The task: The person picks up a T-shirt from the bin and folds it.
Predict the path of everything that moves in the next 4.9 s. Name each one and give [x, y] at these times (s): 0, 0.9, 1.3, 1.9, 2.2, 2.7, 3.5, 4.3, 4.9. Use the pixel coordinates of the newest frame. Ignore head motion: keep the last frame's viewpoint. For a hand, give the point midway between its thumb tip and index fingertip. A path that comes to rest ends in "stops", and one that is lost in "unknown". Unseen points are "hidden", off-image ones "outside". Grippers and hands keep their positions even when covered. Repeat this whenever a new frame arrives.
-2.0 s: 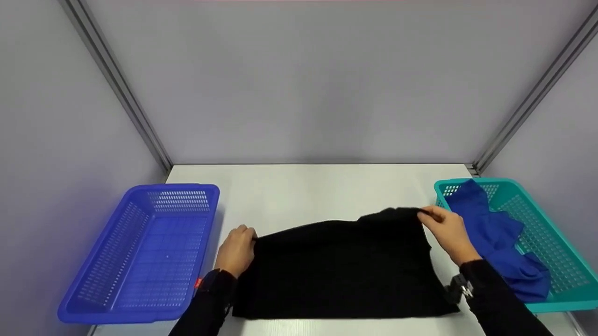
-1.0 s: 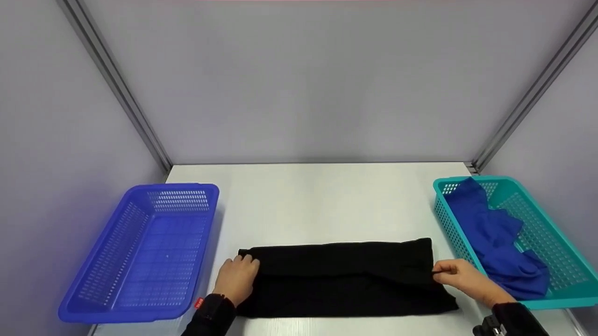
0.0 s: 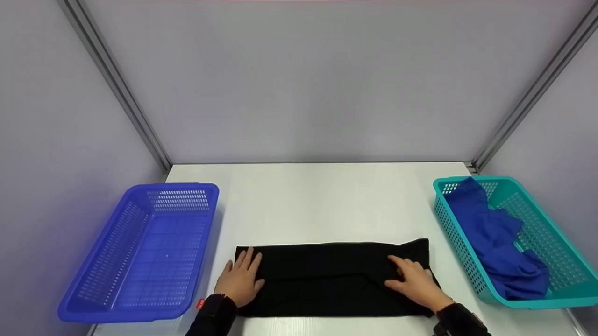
black T-shirt: [336, 279] [339, 268] [335, 258] [329, 259] [327, 254] [308, 228] [309, 228] [310, 224] [315, 236]
left hand: [261, 268] [266, 275] [277, 281] [308, 303] [318, 293] [302, 258] [293, 277] [305, 271] [308, 286]
right hand: [387, 271] [378, 274] [361, 258] [344, 256] [337, 256] [313, 287] [325, 281] [350, 268] [349, 286]

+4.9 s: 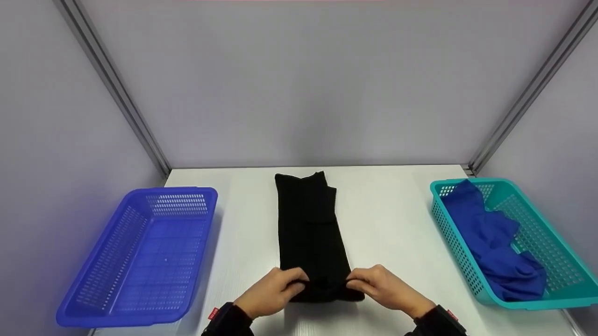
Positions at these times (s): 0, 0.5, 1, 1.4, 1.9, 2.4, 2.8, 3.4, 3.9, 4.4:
black T-shirt: [312, 239] [313, 256] [311, 252] [311, 251] [311, 251] [310, 252] [309, 251] [309, 249] [311, 237] [316, 276]
left hand: [306, 288] [301, 272] [293, 245] [288, 242] [283, 246] [287, 268] [286, 297] [282, 298] [280, 271] [280, 271]
right hand: [346, 288] [339, 277] [336, 246] [333, 243] [333, 245] [327, 285] [334, 299] [344, 289] [349, 259] [347, 262]

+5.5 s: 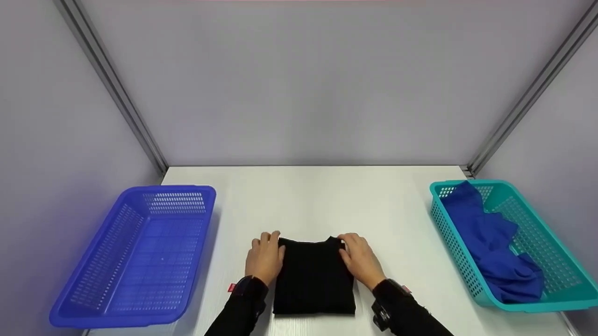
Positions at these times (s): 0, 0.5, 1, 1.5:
left hand: [281, 240] [298, 260] [291, 263] unknown
right hand: [337, 244] [319, 260] [323, 263] unknown

